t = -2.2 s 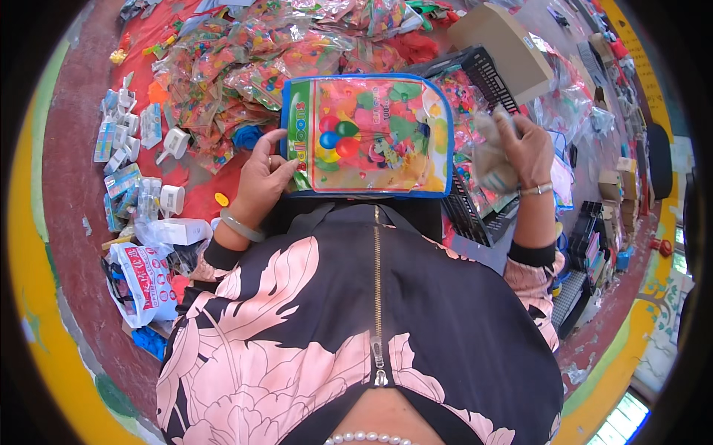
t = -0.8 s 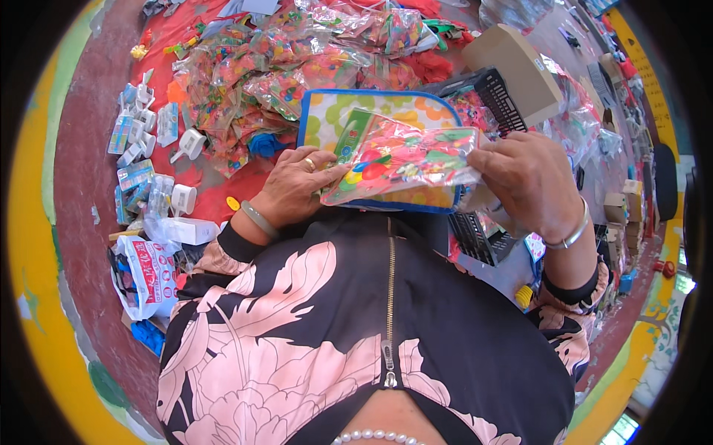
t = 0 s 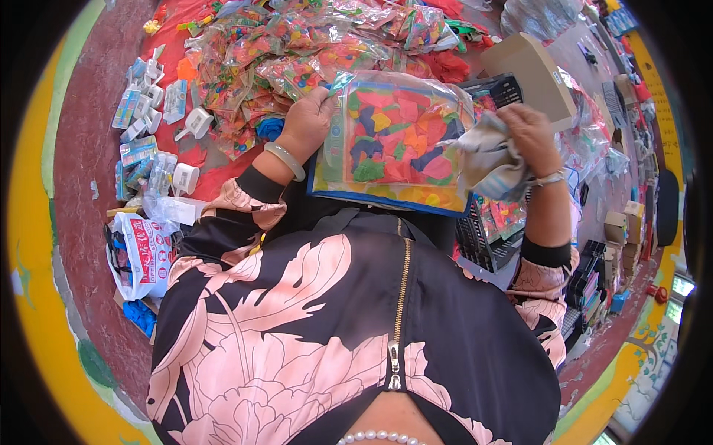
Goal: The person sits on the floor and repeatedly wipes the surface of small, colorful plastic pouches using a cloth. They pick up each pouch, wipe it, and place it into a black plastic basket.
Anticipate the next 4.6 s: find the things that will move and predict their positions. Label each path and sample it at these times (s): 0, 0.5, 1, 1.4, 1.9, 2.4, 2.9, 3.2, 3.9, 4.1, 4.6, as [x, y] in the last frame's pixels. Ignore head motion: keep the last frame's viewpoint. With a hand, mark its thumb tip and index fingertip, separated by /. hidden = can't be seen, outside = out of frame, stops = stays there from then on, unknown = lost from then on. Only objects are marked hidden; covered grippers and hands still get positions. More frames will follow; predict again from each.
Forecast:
white-grey wiping cloth: [490, 158] [343, 114] [430, 121] [466, 161] [508, 195] [485, 240] [559, 250] [535, 213] [512, 216] [541, 155] [421, 138]
clear pouch of colorful balloons: [396, 139] [412, 139] [376, 139] [392, 138] [416, 142] [430, 163] [562, 215] [528, 192] [509, 188] stops
left hand: [335, 99]/[330, 103] [318, 103]/[336, 98] [332, 105]/[330, 104] [333, 102]/[331, 100] [369, 131]/[379, 123] [394, 98]/[406, 87] [378, 110]/[375, 113] [367, 117]/[366, 118] [373, 119]/[371, 117] [385, 122]/[381, 119] [319, 86]/[326, 91]
right hand: [501, 111]/[498, 115] [343, 149]/[337, 113] [420, 147]/[426, 115] [474, 172]/[474, 160] [526, 168]/[518, 127] [507, 203]/[509, 202] [578, 220]/[573, 222] [552, 195]/[550, 194] [530, 202]/[529, 201] [567, 148]/[565, 139] [424, 154]/[420, 134]

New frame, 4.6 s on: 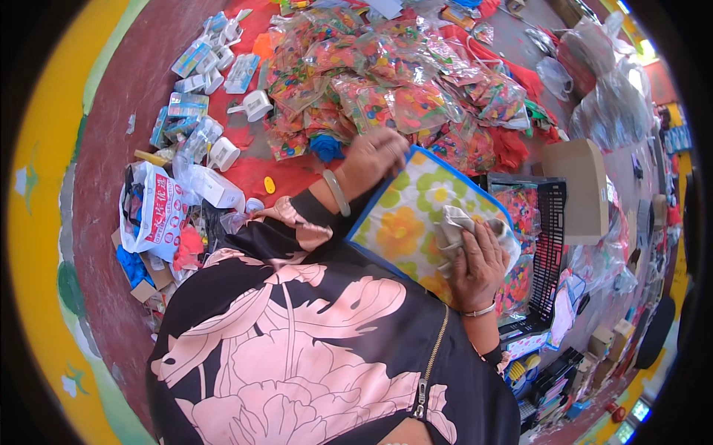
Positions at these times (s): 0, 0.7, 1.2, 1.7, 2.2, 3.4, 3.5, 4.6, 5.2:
white-grey wiping cloth: [468, 236] [467, 234] [467, 236] [484, 256] [438, 270] [488, 341] [493, 353] [486, 327] [467, 317]
clear pouch of colorful balloons: hidden hidden [373, 99] [389, 35] [539, 134] [475, 272] [481, 282] [463, 242] [437, 231]
left hand: [399, 143]/[403, 150] [367, 124]/[366, 127] [371, 86]/[366, 82] outside [537, 105]/[572, 106] [441, 210]/[446, 204] [453, 213]/[461, 197] [432, 170]/[443, 152] [413, 166]/[428, 139]
right hand: [463, 251]/[468, 232] [469, 249]/[471, 232] [469, 253]/[473, 235] [501, 268]/[498, 265] [515, 226]/[486, 163] [515, 298]/[516, 287] [517, 314]/[516, 305] [521, 281]/[517, 268] [495, 276]/[489, 281]

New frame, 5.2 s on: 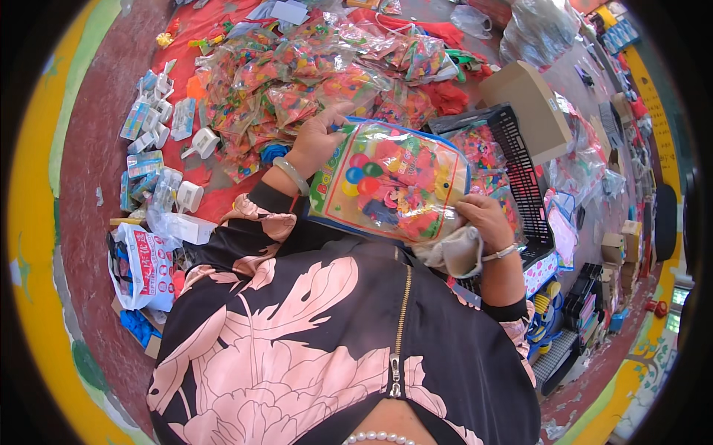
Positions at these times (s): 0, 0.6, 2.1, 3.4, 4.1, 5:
white-grey wiping cloth: [455, 251] [383, 153] [481, 184] [479, 231] [338, 157] [472, 245]
clear pouch of colorful balloons: [390, 181] [405, 188] [387, 182] [395, 184] [403, 180] [395, 191]
left hand: [346, 134]/[351, 106] [343, 126]/[344, 123] [345, 120]/[349, 126] [329, 189]/[330, 193] [325, 194]/[339, 176] [321, 193]/[324, 193]
right hand: [464, 202]/[461, 209] [346, 188]/[344, 159] [465, 155]/[464, 153] [452, 255]/[451, 253] [345, 194]/[343, 157] [488, 245]/[486, 243]

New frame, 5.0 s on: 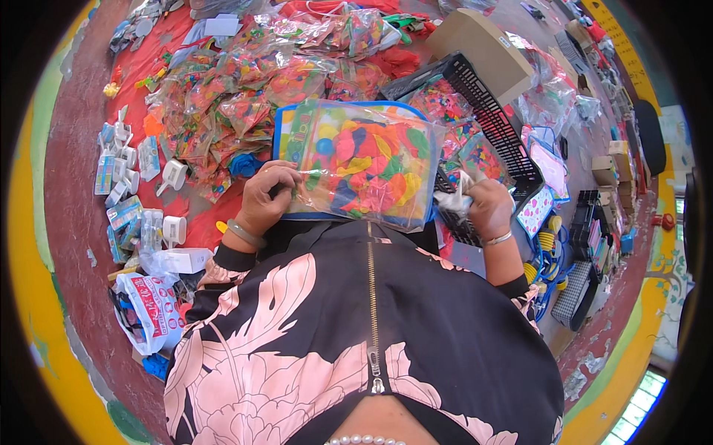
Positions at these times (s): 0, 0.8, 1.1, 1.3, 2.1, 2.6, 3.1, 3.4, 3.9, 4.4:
white-grey wiping cloth: [455, 198] [432, 225] [427, 220] [428, 222] [549, 186] [491, 135] [463, 178] [461, 103] [354, 154] [364, 151]
clear pouch of colorful balloons: [362, 165] [356, 161] [346, 161] [345, 163] [512, 125] [468, 120] [448, 128] [448, 128] hidden hidden
left hand: [287, 187]/[289, 185] [285, 185]/[288, 187] [284, 187]/[288, 188] [285, 186]/[287, 188] [282, 188]/[286, 189] [282, 188]/[288, 188] [283, 188]/[290, 187] [296, 189]/[303, 186] [233, 157]/[235, 152] [252, 139]/[242, 133]
right hand: [471, 194]/[469, 192] [422, 176]/[431, 176] [425, 180]/[424, 172] [423, 183]/[426, 170] [555, 131]/[548, 131] [496, 107]/[491, 105] [468, 162]/[468, 165] [481, 77]/[474, 76] [376, 159]/[365, 146] [383, 157]/[373, 144]

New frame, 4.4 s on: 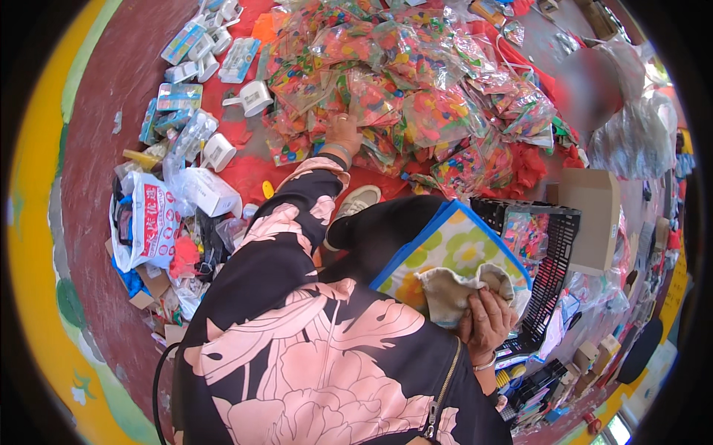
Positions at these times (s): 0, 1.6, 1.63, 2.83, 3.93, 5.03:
white-grey wiping cloth: [462, 291] outside outside [425, 346] [457, 357] outside
red-bordered pouch of colorful balloons: hidden [365, 128] [366, 139] [358, 303] [540, 252] [473, 388]
left hand: [357, 132]/[352, 118] [314, 65]/[315, 51] [312, 78]/[312, 61] [310, 290]/[330, 256] [214, 210]/[271, 122] [429, 272]/[458, 261]
right hand: [471, 310]/[474, 296] outside/[542, 439] [529, 432]/[547, 415] [435, 307]/[442, 295] [525, 332]/[545, 284] [536, 422]/[552, 419]

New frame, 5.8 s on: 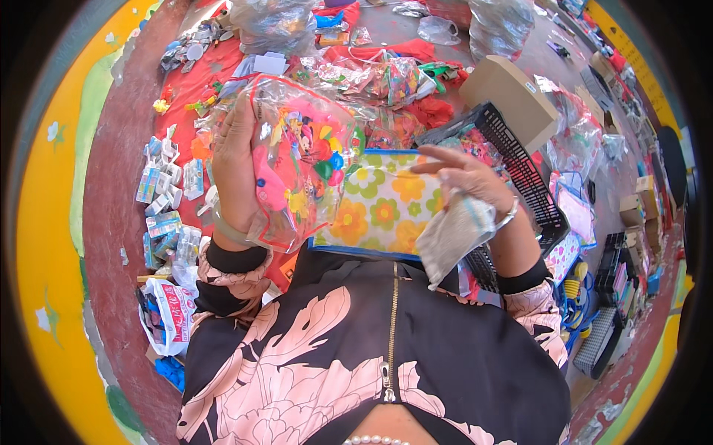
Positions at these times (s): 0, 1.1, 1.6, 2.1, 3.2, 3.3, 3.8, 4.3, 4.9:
white-grey wiping cloth: [455, 236] [509, 190] [362, 212] [384, 183] [463, 187] [464, 183] [505, 230] [472, 232] [350, 203]
red-bordered pouch of colorful balloons: [301, 161] [392, 198] [395, 199] [391, 200] [394, 200] [394, 200] [389, 163] [393, 202] [399, 199]
left hand: [235, 103]/[258, 92] [333, 163]/[335, 177] [331, 166]/[333, 178] [335, 168]/[335, 177] [335, 168]/[335, 180] [332, 171]/[336, 181] [293, 161]/[303, 152] [325, 223]/[333, 221] [332, 218]/[334, 205]
right hand: [441, 167]/[423, 151] [537, 142]/[526, 141] [354, 229]/[338, 199] [389, 189]/[379, 160] [439, 160]/[433, 155] [445, 160]/[442, 154] [523, 178]/[521, 166] [485, 195]/[484, 189] [364, 220]/[348, 195]

